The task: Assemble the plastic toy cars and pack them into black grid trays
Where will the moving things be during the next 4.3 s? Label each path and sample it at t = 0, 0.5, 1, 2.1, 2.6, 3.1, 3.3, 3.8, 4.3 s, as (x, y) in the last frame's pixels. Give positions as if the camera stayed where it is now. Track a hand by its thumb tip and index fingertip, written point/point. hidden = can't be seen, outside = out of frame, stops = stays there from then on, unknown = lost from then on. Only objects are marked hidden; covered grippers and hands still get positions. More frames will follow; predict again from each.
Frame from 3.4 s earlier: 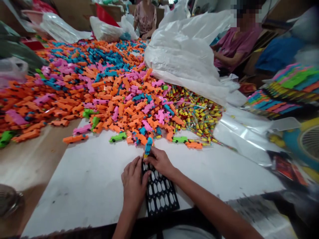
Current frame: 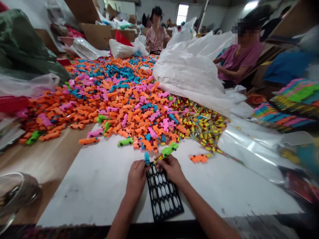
black grid tray: (164, 193) (164, 192) (164, 186) (165, 192) (144, 189) (120, 185) stops
blue toy car with candy tube: (147, 159) (146, 158) (144, 156) (145, 159) (119, 162) (79, 167) stops
green toy car with candy tube: (169, 150) (152, 156) (151, 155) (151, 157) (124, 159) (86, 163) stops
orange toy car with candy tube: (199, 159) (199, 159) (193, 150) (157, 155) (132, 157) (97, 160) stops
right hand: (158, 159)/(156, 158) (154, 163)/(150, 162) (198, 158)/(199, 156) (155, 163)/(154, 162) (197, 125)/(204, 118) (181, 141)/(180, 133) (179, 149)/(178, 137) (188, 136)/(189, 126) (206, 119)/(204, 121)

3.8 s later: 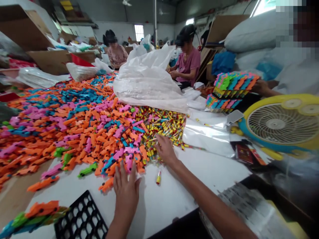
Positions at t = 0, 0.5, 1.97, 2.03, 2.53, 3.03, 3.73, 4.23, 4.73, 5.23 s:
white plastic string: hidden (156, 121) (212, 227) (218, 229) hidden hidden hidden hidden hidden hidden
pink toy car: hidden hidden hidden hidden hidden hidden (131, 167) (135, 169) (144, 202) (142, 206)
yellow-labelled candy tube: hidden hidden hidden hidden hidden hidden (168, 164) (159, 175) (151, 195) (148, 202)
left hand: (139, 177)/(136, 162) (167, 190)/(168, 174) (210, 206)/(198, 193) (201, 203)/(190, 193) (186, 208)/(182, 217) (166, 191)/(166, 193) (132, 181)/(132, 175) (136, 173)/(134, 167) (144, 207)/(146, 201) (142, 208)/(145, 206)
right hand: (154, 143)/(154, 133) (166, 123)/(165, 125) (235, 234)/(235, 234) (232, 219)/(238, 223) unknown

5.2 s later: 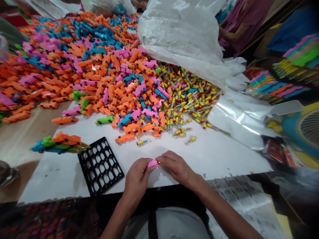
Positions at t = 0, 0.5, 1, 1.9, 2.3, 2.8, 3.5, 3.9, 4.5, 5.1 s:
pink toy car: (153, 163) (162, 169) (218, 135) stops
yellow-labelled candy tube: (159, 162) (198, 152) (231, 144) stops
orange toy car: hidden hidden hidden (161, 152) (155, 155) (158, 160) (158, 164) (177, 158) (203, 132) (203, 132)
yellow-labelled candy tube: hidden hidden hidden (178, 152) (177, 153) (170, 159) hidden hidden (217, 140) (217, 140)
yellow-labelled candy tube: hidden hidden hidden hidden hidden hidden hidden hidden (181, 129) (173, 149)
left hand: (153, 165)/(155, 164) (164, 167)/(164, 171) (155, 132)/(150, 123) (158, 152)/(153, 143) (157, 157)/(156, 154) (157, 162)/(157, 158) (156, 163)/(158, 162) (167, 153)/(168, 148) (152, 134)/(152, 130) (160, 154)/(162, 149)
right hand: (164, 164)/(155, 162) (167, 174)/(171, 172) (190, 134)/(197, 137) (166, 154)/(165, 151) (167, 158)/(166, 152) (168, 162)/(162, 156) (163, 172)/(162, 166) (183, 164)/(187, 162) (178, 139)/(179, 139) (174, 151)/(168, 146)

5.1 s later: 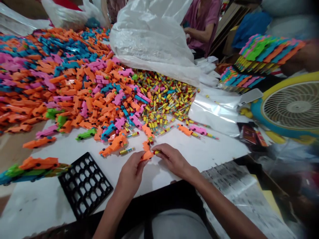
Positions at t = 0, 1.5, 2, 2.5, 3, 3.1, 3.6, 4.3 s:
orange toy car: (147, 156) (174, 136) stops
yellow-labelled candy tube: (157, 152) hidden (192, 138) stops
orange toy car: (147, 146) (145, 145) (141, 155) (141, 157) (145, 163) (144, 166) (144, 165) (148, 164)
yellow-labelled candy tube: hidden hidden (159, 149) (158, 158) (150, 170) (147, 166) (153, 164) (152, 163)
left hand: (146, 160)/(147, 154) (151, 147)/(143, 142) (142, 155)/(141, 152) (143, 157)/(141, 152) (139, 159)/(137, 156) (141, 162)/(140, 157) (144, 167)/(147, 162) (145, 166)/(149, 163)
right hand: (158, 154)/(152, 150) (177, 137)/(173, 133) (161, 144)/(161, 144) (162, 156)/(162, 154) (155, 160)/(151, 158) (150, 163)/(147, 161) (157, 163)/(152, 160) (155, 165)/(151, 161)

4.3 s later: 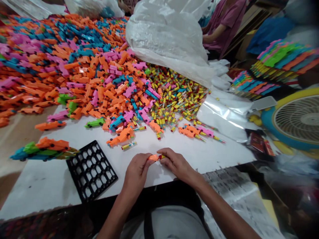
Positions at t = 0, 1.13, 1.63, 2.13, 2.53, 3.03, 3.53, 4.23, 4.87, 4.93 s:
orange toy car: (155, 158) (160, 167) (181, 142) (185, 142) stops
yellow-labelled candy tube: (162, 157) hidden hidden (200, 146) stops
orange toy car: (126, 133) (126, 133) (126, 132) (142, 144) (155, 156) (152, 157) (152, 161) (151, 159) (151, 160) (151, 162)
yellow-labelled candy tube: hidden hidden hidden (152, 153) (161, 152) (165, 151) (162, 157) (159, 157) (158, 160) (157, 163)
left hand: (152, 159)/(154, 157) (159, 161)/(158, 168) (124, 135)/(119, 130) (146, 149)/(140, 141) (149, 159)/(152, 150) (149, 162)/(153, 154) (150, 158)/(153, 156) (149, 161)/(152, 156) (148, 160)/(152, 158) (147, 160)/(151, 159)
right hand: (161, 160)/(156, 156) (161, 172)/(164, 170) (179, 130)/(174, 129) (148, 158)/(149, 151) (157, 155)/(160, 159) (162, 156)/(160, 153) (159, 161)/(157, 155) (159, 161)/(153, 159) (157, 164)/(152, 164) (156, 168)/(154, 167)

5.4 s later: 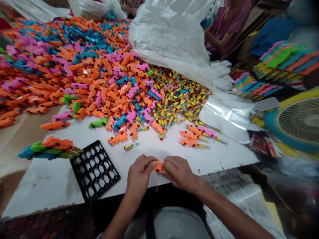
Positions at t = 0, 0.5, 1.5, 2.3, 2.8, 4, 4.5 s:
orange toy car: (158, 167) (168, 158) (186, 143) stops
yellow-labelled candy tube: (182, 155) (204, 147) stops
orange toy car: (157, 127) (157, 125) (138, 148) (144, 157) (151, 166) (185, 142) (185, 142)
yellow-labelled candy tube: hidden hidden (148, 140) (154, 155) hidden (193, 151) (193, 151)
orange toy car: (118, 139) (118, 139) (118, 139) (118, 139) (118, 139) (122, 140) (124, 146)
yellow-labelled candy tube: hidden hidden hidden hidden hidden (157, 122) (160, 128)
left hand: (156, 160)/(160, 162) (161, 127)/(153, 122) (141, 150)/(138, 140) (143, 158)/(146, 155) (147, 164)/(151, 163) (120, 143)/(119, 138) (126, 149)/(126, 145)
right hand: (160, 172)/(164, 171) (173, 134)/(171, 131) (148, 141)/(146, 141) (156, 156)/(149, 157) (152, 171)/(154, 166) (157, 124)/(160, 122) (162, 130)/(160, 128)

